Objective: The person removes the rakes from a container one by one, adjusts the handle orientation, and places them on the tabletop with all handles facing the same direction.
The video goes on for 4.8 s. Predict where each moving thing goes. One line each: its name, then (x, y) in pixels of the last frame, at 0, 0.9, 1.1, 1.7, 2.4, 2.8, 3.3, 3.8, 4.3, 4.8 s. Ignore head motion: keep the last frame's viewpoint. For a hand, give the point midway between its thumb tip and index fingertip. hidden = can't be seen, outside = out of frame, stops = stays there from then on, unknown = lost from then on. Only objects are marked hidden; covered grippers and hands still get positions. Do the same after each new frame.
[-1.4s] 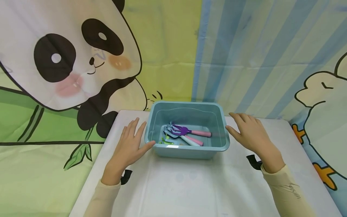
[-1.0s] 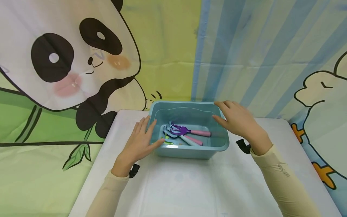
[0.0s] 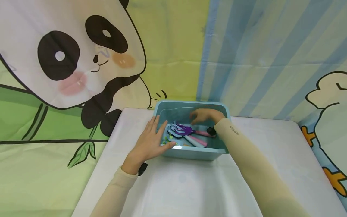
purple rake with pink handle: (195, 131) (194, 132) (194, 132) (195, 134) (192, 130) (190, 123) (200, 109) (229, 106) (250, 126) (245, 138)
right hand: (190, 122) (195, 132) (195, 133) (195, 135) (192, 131) (190, 124) (199, 110) (228, 106) (249, 125) (245, 138)

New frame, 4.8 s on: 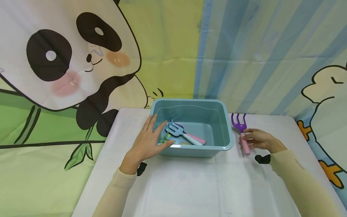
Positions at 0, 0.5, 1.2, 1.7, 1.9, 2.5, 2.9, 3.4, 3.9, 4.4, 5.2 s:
right hand: (242, 135) (240, 137) (241, 137) (241, 138) (242, 137) (240, 120) (229, 104) (196, 109) (184, 125) (185, 134) (183, 137)

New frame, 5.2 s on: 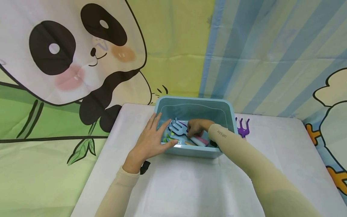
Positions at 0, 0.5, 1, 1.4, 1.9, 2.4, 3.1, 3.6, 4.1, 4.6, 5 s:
light blue rake: (188, 134) (190, 130) (192, 129) (192, 128) (201, 119) (213, 114) (252, 120) (267, 134) (265, 141) stops
right hand: (187, 136) (189, 134) (190, 132) (190, 129) (199, 120) (211, 116) (249, 120) (264, 134) (262, 142) stops

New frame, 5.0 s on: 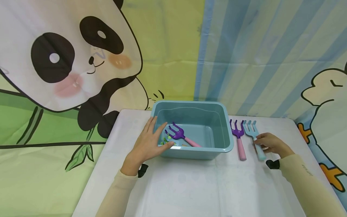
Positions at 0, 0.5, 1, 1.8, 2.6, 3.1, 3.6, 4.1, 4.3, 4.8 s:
right hand: (255, 141) (256, 140) (247, 125) (216, 108) (184, 125) (188, 138) (187, 142) (186, 139) (185, 139) (187, 136)

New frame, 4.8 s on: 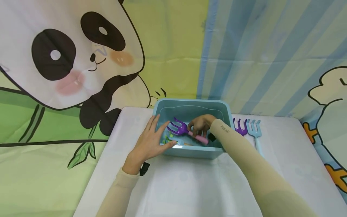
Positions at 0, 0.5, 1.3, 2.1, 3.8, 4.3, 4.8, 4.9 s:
purple rake with pink handle: (190, 133) (190, 129) (208, 117) (259, 122) (278, 145) (278, 146) (273, 147) (273, 147)
right hand: (189, 135) (190, 131) (208, 118) (255, 121) (276, 144) (275, 144) unknown

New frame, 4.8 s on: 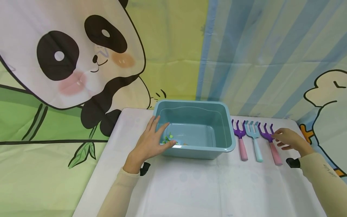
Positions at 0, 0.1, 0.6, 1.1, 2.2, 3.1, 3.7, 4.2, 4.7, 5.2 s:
small green rake with wooden handle: (180, 143) (180, 143) (180, 143) (180, 143) (180, 143) (180, 143) (180, 142) (182, 134) (187, 126) (198, 117)

